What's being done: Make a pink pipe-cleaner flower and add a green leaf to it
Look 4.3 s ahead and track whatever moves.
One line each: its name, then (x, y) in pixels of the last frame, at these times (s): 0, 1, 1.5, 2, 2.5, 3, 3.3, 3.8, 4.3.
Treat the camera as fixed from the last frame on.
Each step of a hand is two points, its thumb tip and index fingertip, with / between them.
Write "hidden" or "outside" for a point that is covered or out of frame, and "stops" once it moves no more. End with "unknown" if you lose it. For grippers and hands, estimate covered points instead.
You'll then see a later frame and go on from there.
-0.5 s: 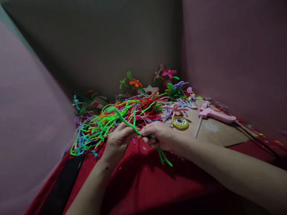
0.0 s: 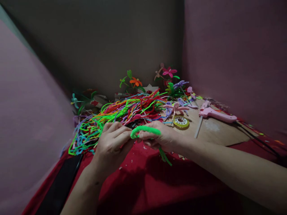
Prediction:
green pipe-cleaner leaf: (140, 131) (133, 144) (135, 134) (141, 126) (141, 125) (140, 126) (138, 125) (131, 133) (133, 137)
left hand: (135, 139)/(138, 140) (131, 145)/(129, 155) (136, 137)/(137, 142) (140, 126)/(140, 130) (143, 127)/(139, 134) (141, 123)/(139, 129) (139, 126)/(137, 131) (125, 125)/(121, 131) (127, 128)/(123, 135)
right hand: (139, 138)/(143, 140) (141, 144)/(141, 152) (139, 137)/(144, 145) (142, 128)/(148, 137) (145, 131)/(146, 138) (141, 127)/(146, 134) (140, 129)/(142, 135) (138, 142)/(143, 148) (136, 144)/(137, 148)

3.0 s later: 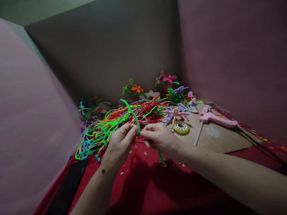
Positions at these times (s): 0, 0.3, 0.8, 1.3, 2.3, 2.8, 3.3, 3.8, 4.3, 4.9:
green pipe-cleaner leaf: (140, 133) (138, 131) (132, 139) (133, 143) (143, 156) (150, 147) (152, 145) (152, 146) (150, 148) (146, 148)
left hand: (141, 130)/(139, 135) (139, 132)/(137, 137) (126, 131)/(123, 138) (128, 134)/(124, 140) (134, 139)/(134, 144) (135, 131)/(134, 137) (140, 126)/(138, 130) (137, 130)/(137, 132) (138, 131)/(137, 137) (136, 132)/(134, 139)
right hand: (141, 133)/(145, 140) (140, 135)/(142, 141) (138, 148)/(143, 154) (136, 150)/(137, 154) (137, 142)/(141, 151) (138, 136)/(138, 144) (140, 135)/(139, 139) (142, 140)/(141, 145) (140, 145)/(140, 148) (143, 145)/(141, 150)

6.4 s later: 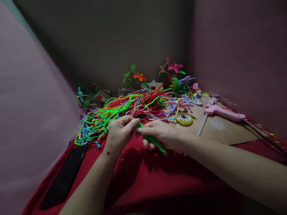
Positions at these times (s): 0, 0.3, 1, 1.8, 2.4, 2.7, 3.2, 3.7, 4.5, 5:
green pipe-cleaner leaf: (152, 139) (148, 139) (143, 130) (141, 127) (140, 126) (139, 126) (140, 126) (139, 126) (137, 122) (136, 122)
left hand: (140, 120)/(139, 127) (138, 120)/(137, 125) (142, 123)/(137, 130) (142, 122)/(138, 127) (140, 121)/(133, 125) (140, 122)/(132, 126) (136, 118)/(130, 123) (133, 117)/(130, 120) (143, 122)/(136, 128) (141, 121)/(136, 128)
right hand: (139, 130)/(142, 139) (140, 135)/(140, 140) (141, 133)/(139, 140) (142, 132)/(140, 137) (143, 131)/(140, 137) (141, 131)/(140, 137) (142, 131)/(142, 138) (144, 133)/(141, 137) (144, 132)/(142, 137) (144, 131)/(143, 136)

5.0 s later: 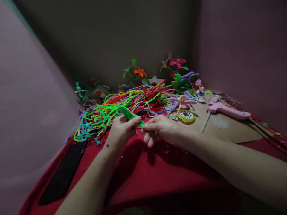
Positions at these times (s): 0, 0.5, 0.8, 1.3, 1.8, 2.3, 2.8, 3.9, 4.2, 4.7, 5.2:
green pipe-cleaner leaf: (136, 119) (138, 120) (144, 128) (145, 129) (143, 122) (143, 118) hidden (131, 110) (135, 111) (136, 116) (138, 122)
left hand: (142, 117)/(136, 124) (133, 115)/(131, 106) (144, 128)/(149, 127) (141, 128)/(144, 133) (138, 125)/(141, 128) (139, 120)/(141, 122) (141, 124)/(144, 128) (142, 116)/(137, 125) (143, 119)/(142, 118) (144, 120)/(144, 120) (142, 118)/(139, 120)
right hand: (144, 128)/(143, 134) (146, 129)/(145, 133) (149, 133)/(149, 137) (147, 133)/(149, 137) (146, 127)/(147, 133) (144, 122)/(147, 123) (149, 122)/(151, 129) (143, 120)/(147, 127) (140, 125)/(144, 134) (141, 130)/(142, 136) (142, 134)/(143, 140)

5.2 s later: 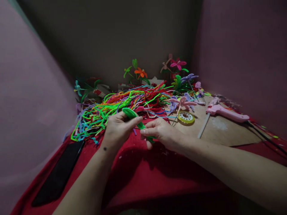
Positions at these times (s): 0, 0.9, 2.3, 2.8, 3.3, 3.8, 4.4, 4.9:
green pipe-cleaner leaf: (138, 122) (138, 124) (148, 133) (149, 124) (151, 116) (151, 115) (150, 115) (153, 116)
left hand: (142, 118)/(139, 120) (131, 115)/(131, 113) (144, 120)/(140, 122) (144, 118)/(139, 117) (154, 123)/(151, 130) (150, 120)/(146, 127) (151, 123)/(146, 131) (151, 126)/(147, 132)
right hand: (141, 134)/(142, 141) (142, 134)/(143, 141) (141, 128)/(142, 132) (143, 121)/(144, 123) (149, 108)/(147, 111) (149, 107)/(153, 112) (152, 105)/(150, 108) (155, 104)/(153, 106)

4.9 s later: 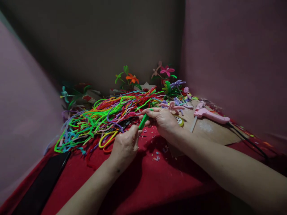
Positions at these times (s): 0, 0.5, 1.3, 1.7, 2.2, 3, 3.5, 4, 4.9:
green pipe-cleaner leaf: (143, 122) (141, 117) (142, 123) (139, 117) stops
right hand: (144, 110)/(143, 112) (137, 118)/(135, 116) (138, 112)/(136, 118) (134, 119)/(133, 121) (135, 120)/(136, 127) (136, 119)/(137, 123) (139, 114)/(137, 116) (139, 115)/(137, 119) (136, 123)/(136, 126)

